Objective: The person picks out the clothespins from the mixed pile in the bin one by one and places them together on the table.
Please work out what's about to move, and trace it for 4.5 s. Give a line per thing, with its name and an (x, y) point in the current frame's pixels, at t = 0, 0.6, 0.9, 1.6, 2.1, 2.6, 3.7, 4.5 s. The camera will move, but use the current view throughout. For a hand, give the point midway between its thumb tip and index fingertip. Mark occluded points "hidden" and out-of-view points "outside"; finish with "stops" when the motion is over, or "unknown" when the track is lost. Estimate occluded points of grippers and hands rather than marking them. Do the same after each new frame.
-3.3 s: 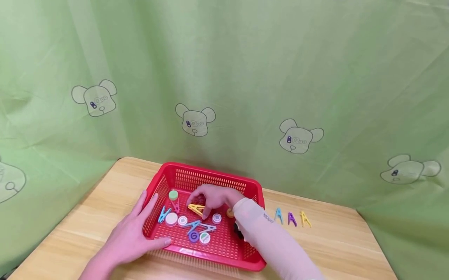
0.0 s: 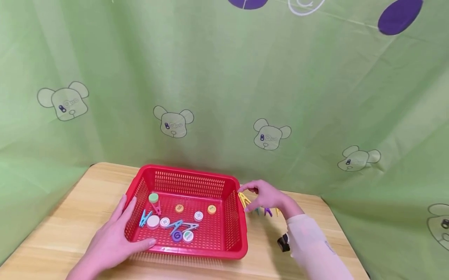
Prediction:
yellow clothespin: (244, 199) (253, 206) (257, 213) (259, 225) (257, 228) (257, 224) stops
right hand: (251, 200) (260, 207) (264, 213) (265, 225) (264, 228) (263, 227) (265, 217) (252, 187)

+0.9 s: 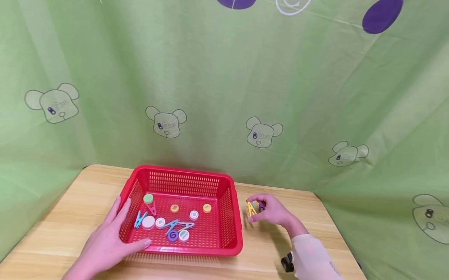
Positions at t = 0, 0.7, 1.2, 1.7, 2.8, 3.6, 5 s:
yellow clothespin: (251, 209) (254, 222) (252, 225) (252, 218) stops
right hand: (258, 209) (260, 221) (259, 225) (258, 223) (259, 214) (246, 185) (194, 206)

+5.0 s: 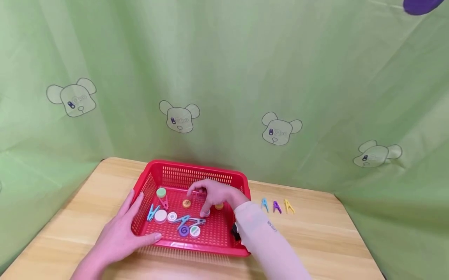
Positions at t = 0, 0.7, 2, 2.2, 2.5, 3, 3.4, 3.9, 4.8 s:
pale lavender clothespin: (198, 222) (198, 222) (198, 222) (198, 222) (198, 222) (198, 222) (197, 222) (193, 222) (185, 214)
right hand: (205, 204) (205, 214) (209, 217) (209, 217) (209, 217) (209, 217) (208, 219) (204, 220) (198, 212)

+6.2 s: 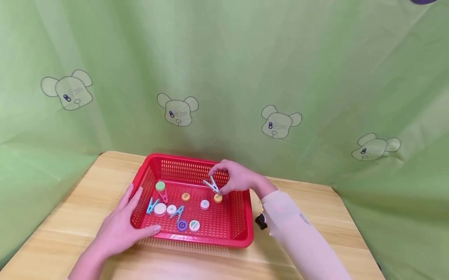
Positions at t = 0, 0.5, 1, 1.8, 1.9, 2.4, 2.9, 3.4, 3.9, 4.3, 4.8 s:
pale lavender clothespin: (212, 185) (230, 184) (246, 189) (270, 205) (273, 209) (276, 218) stops
right hand: (225, 184) (242, 184) (259, 189) (282, 207) (284, 209) (289, 217) (288, 220) (284, 216) (285, 217) (291, 216) (293, 219)

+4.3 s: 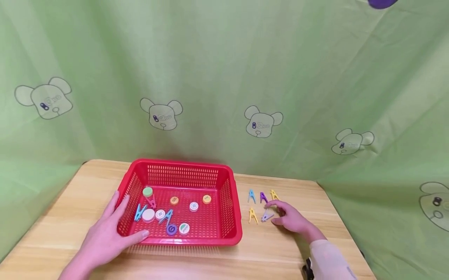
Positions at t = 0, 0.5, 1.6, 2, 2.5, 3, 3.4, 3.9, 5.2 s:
right hand: (278, 212) (280, 215) (279, 223) (279, 223) (279, 223) (280, 218) (280, 200) (265, 184) (214, 160)

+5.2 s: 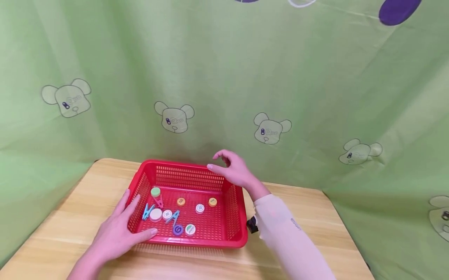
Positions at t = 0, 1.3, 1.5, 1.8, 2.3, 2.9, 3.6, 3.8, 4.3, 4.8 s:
right hand: (222, 163) (186, 190) (187, 194) (189, 199) (182, 200) (184, 207) (188, 212) stops

